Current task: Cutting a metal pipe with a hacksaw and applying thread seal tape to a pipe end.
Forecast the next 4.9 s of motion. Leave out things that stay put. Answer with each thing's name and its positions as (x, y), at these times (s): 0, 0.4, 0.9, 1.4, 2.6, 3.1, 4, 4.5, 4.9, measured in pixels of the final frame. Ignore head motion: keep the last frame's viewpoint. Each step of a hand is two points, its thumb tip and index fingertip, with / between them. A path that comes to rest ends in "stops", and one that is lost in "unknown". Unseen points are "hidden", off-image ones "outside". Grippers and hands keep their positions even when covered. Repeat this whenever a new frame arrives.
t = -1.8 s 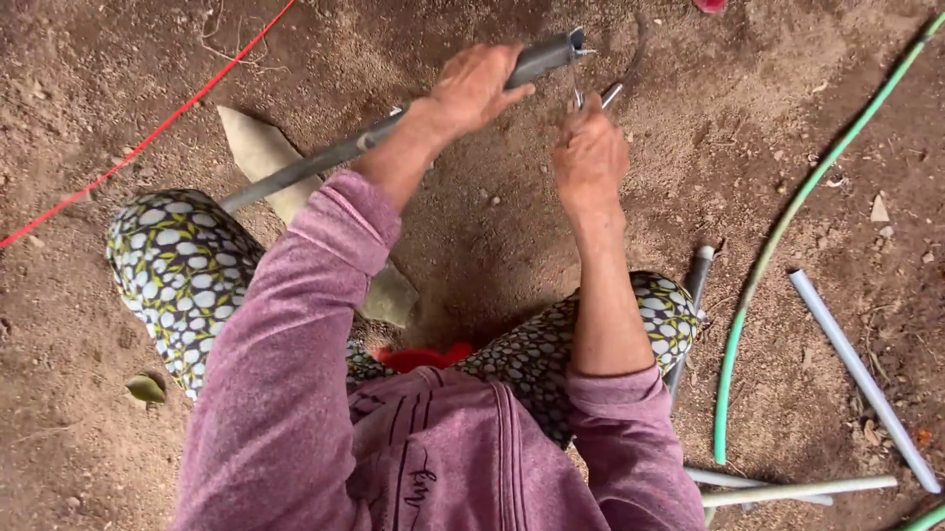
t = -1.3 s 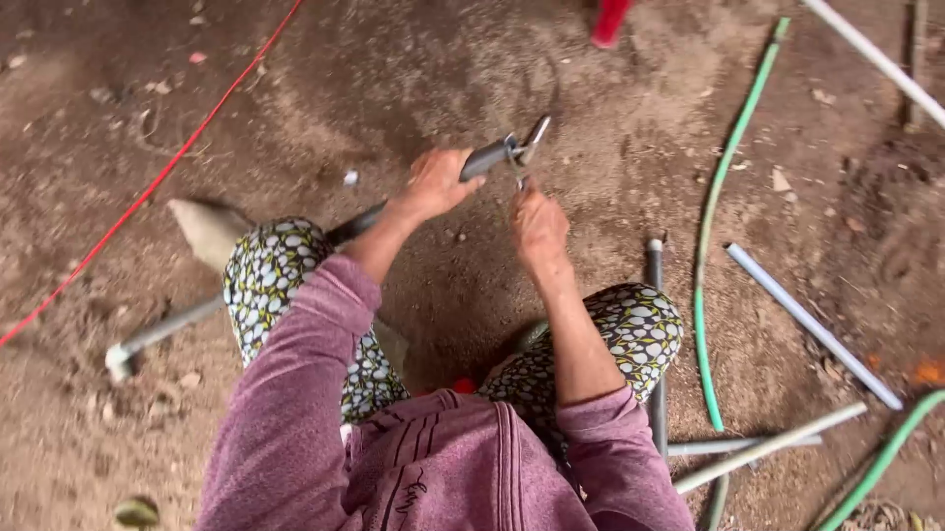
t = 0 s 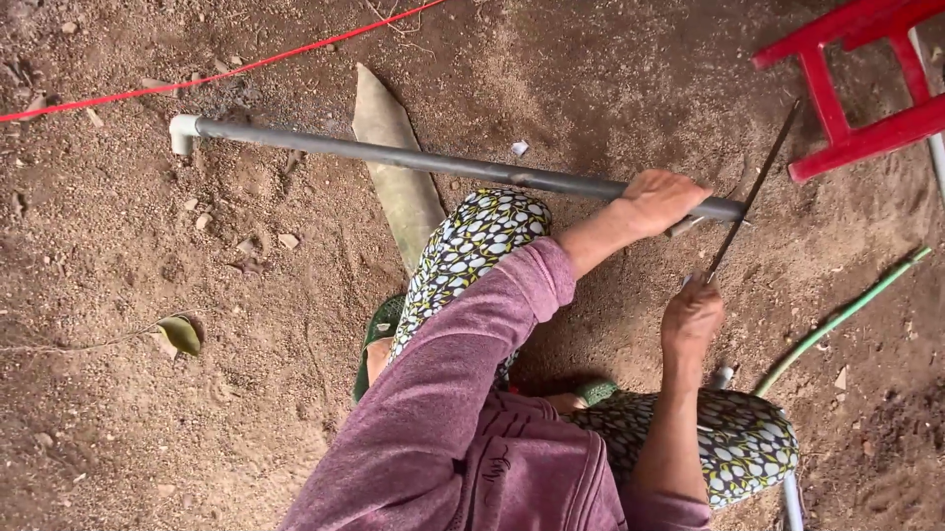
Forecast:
long grey pipe with white elbow: (458, 165) (463, 162) (468, 154) (470, 161) (463, 155) stops
hacksaw: (753, 195) (751, 177) (757, 160) (734, 170) (711, 196) (710, 183) (715, 184) (708, 195) (701, 186)
left hand: (705, 211)/(685, 219) (678, 192)/(689, 182) (689, 184)/(703, 156) (670, 199)/(671, 182) (660, 199)/(650, 185) (661, 180)/(660, 170) (658, 194)/(652, 193) (657, 186)/(652, 182) (650, 190)/(648, 182)
right hand: (699, 274)/(687, 281) (701, 262)/(688, 270) (722, 252)/(706, 256) (699, 274)/(684, 271) (688, 254)/(676, 262) (691, 243)/(678, 251) (700, 227)/(665, 258) (677, 239)/(671, 253) (671, 242)/(668, 247)

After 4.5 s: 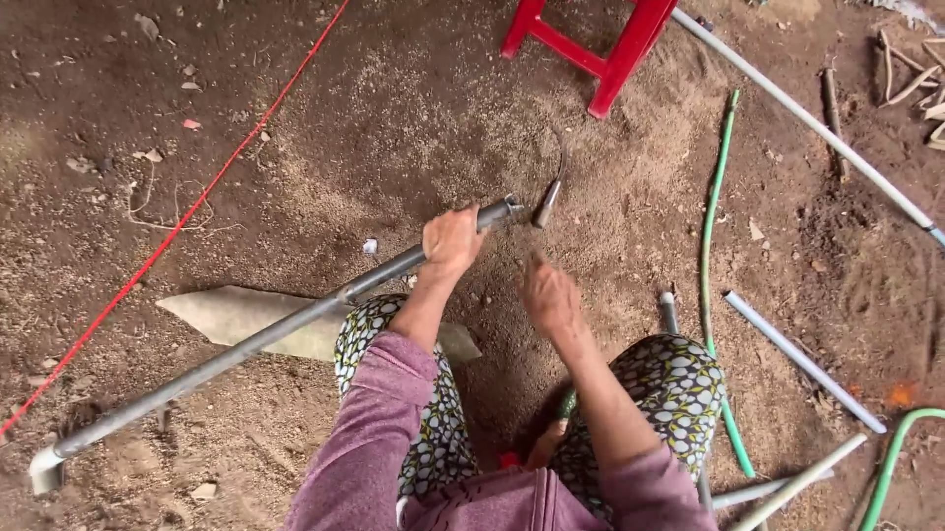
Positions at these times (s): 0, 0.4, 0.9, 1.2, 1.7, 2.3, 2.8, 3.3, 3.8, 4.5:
long grey pipe with white elbow: (298, 319) (296, 321) (301, 316) (296, 314) (298, 311) (292, 315) (286, 311) (281, 304) (294, 308) (286, 305)
hacksaw: (518, 212) (514, 202) (521, 222) (512, 197) (511, 197) (516, 238) (517, 245) (512, 244) (519, 230) (507, 226)
right hand: (522, 264)/(529, 273) (526, 260)/(529, 262) (534, 276)/(535, 275) (521, 249)/(525, 250) (524, 249)/(528, 248) (535, 292)/(536, 295) (539, 302)/(536, 302) (524, 296)/(521, 316) (531, 283)/(531, 291) (525, 282)/(521, 281)

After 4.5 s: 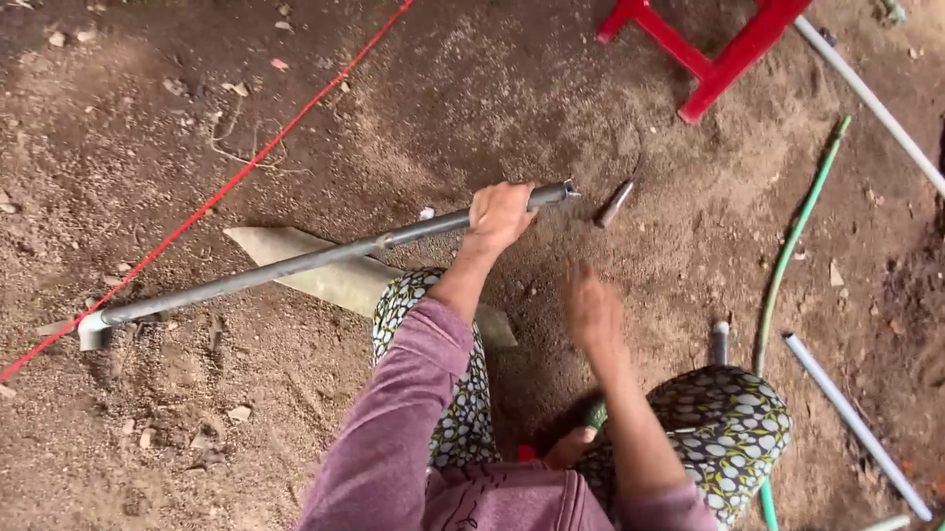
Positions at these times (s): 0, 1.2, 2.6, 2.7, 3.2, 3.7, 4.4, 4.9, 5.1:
long grey pipe with white elbow: (340, 252) (351, 251) (362, 245) (355, 247) (362, 242) (350, 253) (341, 245) (341, 248) (352, 253)
hacksaw: (574, 214) (576, 198) (569, 215) (560, 238) (569, 230) (575, 217) (575, 237) (568, 249) (575, 212)
left hand: (532, 211)/(528, 207) (537, 219)/(535, 201) (526, 213)/(517, 198) (519, 213)/(513, 194) (525, 220)/(516, 199) (538, 214)/(533, 195) (526, 200)/(520, 186) (528, 202)/(518, 194) (538, 215)/(530, 204)
right hand: (582, 275)/(576, 273) (585, 263)/(583, 266) (583, 278)/(571, 282) (572, 305)/(568, 304) (571, 275)/(569, 308) (587, 274)/(582, 285) (586, 295)/(575, 297) (579, 308)/(572, 320) (580, 266)/(575, 275)

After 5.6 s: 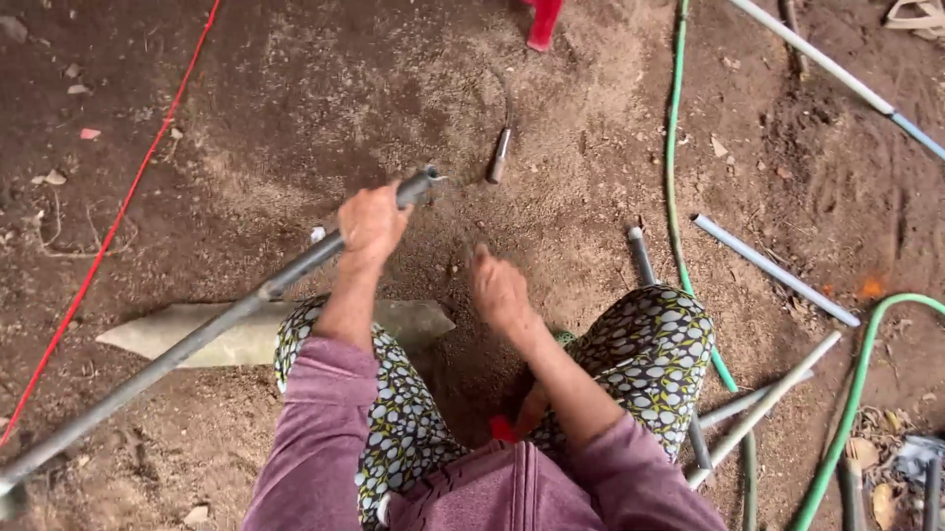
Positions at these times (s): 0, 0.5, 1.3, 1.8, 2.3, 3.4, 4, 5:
long grey pipe with white elbow: (232, 316) (234, 306) (232, 319) (207, 324) (193, 329) (170, 334) (195, 332) (196, 334)
hacksaw: (450, 207) (448, 223) (451, 205) (490, 249) (481, 232) (461, 218) (456, 216) (449, 195)
left hand: (410, 209)/(400, 201) (395, 194)/(382, 194) (413, 207)/(401, 196) (399, 201)/(388, 186) (391, 193)/(382, 183) (370, 179)/(348, 177) (402, 196)/(380, 189) (405, 200)/(385, 188)
right hand: (475, 256)/(483, 279) (481, 279)/(484, 291) (464, 246)/(471, 271) (526, 319)/(523, 317) (524, 309)/(520, 300) (506, 295)/(504, 292) (500, 281)/(495, 274) (500, 280)/(497, 269)

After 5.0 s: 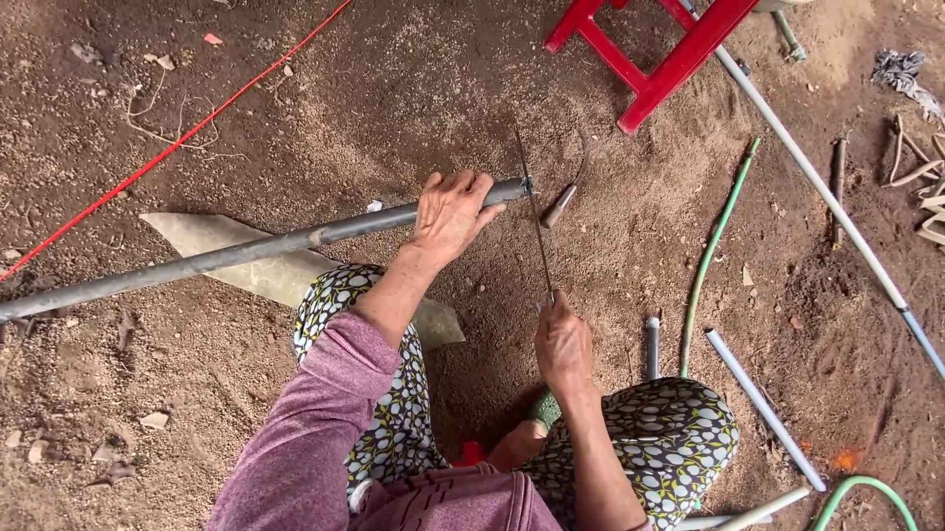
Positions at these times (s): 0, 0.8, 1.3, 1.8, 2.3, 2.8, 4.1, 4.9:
long grey pipe with white elbow: (269, 246) (273, 251) (273, 253) (277, 248) (287, 251) (283, 251) (299, 247) (294, 245)
hacksaw: (534, 218) (536, 246) (534, 241) (531, 223) (540, 199) (536, 196) (532, 206) (538, 211)
left hand: (498, 207)/(486, 190) (499, 213)/(486, 197) (485, 222)/(482, 209) (480, 205)/(482, 195) (499, 220)/(491, 197) (490, 219)/(489, 212) (491, 220)/(487, 204) (493, 213)/(491, 195)
right hand: (550, 311)/(549, 300) (552, 311)/(549, 301) (537, 297)/(536, 298) (538, 285)/(536, 277) (542, 254)/(532, 267) (536, 252)/(533, 263) (530, 267)/(532, 256) (545, 267)/(532, 277)

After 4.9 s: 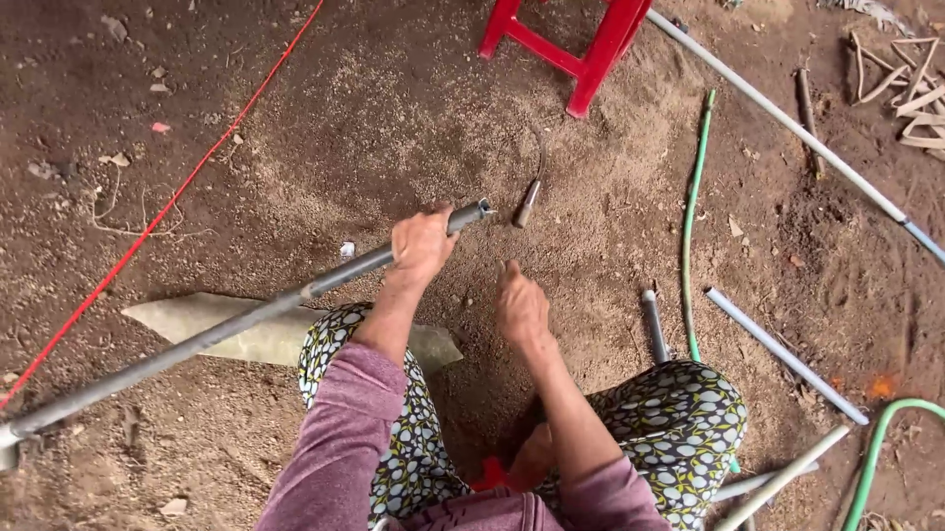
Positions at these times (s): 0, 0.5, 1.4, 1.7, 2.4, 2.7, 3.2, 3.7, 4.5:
hacksaw: (493, 221) (493, 217) (492, 213) (487, 256) (493, 213) (486, 252) (490, 261) (492, 261) (487, 254)
left hand: (451, 233)/(446, 215) (459, 239)/(454, 224) (458, 240)/(454, 229) (441, 232)/(432, 218) (461, 248)/(454, 234) (439, 226)/(430, 212) (448, 238)/(442, 225) (445, 231)/(441, 215) (434, 219)/(428, 210)
right hand: (513, 274)/(505, 285) (508, 265)/(505, 273) (507, 263)/(500, 279) (504, 307)/(499, 315) (502, 258)/(498, 275) (506, 306)/(498, 320) (514, 318)/(508, 321) (512, 304)/(499, 328) (510, 303)/(504, 319)

